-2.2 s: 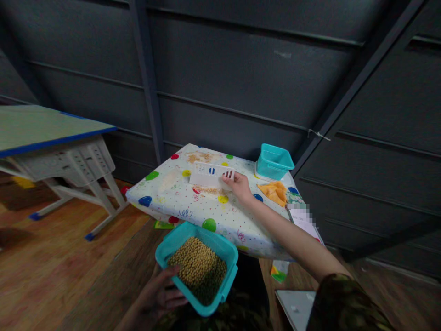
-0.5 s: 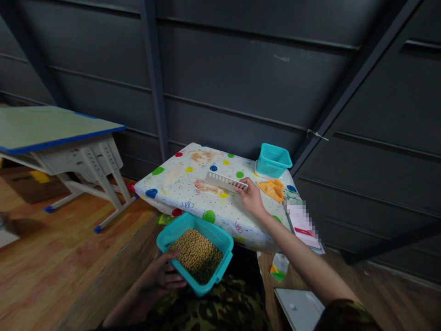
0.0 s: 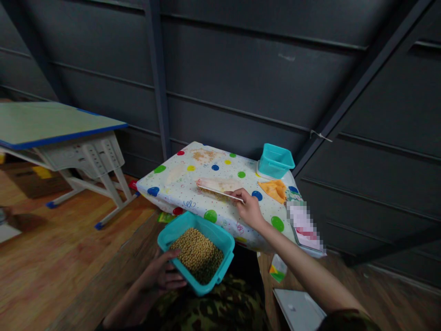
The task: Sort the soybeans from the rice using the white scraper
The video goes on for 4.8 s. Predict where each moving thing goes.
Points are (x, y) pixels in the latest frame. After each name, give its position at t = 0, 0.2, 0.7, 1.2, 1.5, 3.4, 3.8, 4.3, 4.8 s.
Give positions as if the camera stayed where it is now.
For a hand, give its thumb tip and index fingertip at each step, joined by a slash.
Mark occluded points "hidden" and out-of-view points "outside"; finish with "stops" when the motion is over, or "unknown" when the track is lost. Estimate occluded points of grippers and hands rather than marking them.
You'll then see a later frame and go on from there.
white slotted scraper: (220, 193) (222, 194) (233, 198) (236, 201) (238, 197) (235, 197) (235, 200) stops
small pile of loose soybeans: (214, 187) (214, 187) (215, 190) (216, 193) (216, 193) (218, 202) (219, 205) stops
right hand: (235, 201)/(232, 199) (235, 203)/(232, 201) (246, 205)/(244, 205) (248, 206)/(247, 207) (249, 203)/(248, 203) (245, 202)/(250, 202) (243, 204)/(248, 204) stops

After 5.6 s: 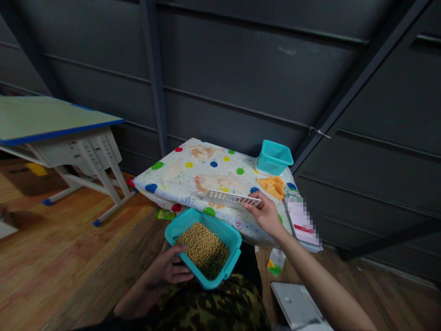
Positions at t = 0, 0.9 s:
white slotted scraper: (234, 199) (231, 209)
right hand: (241, 202)/(247, 204) (242, 214)/(244, 215)

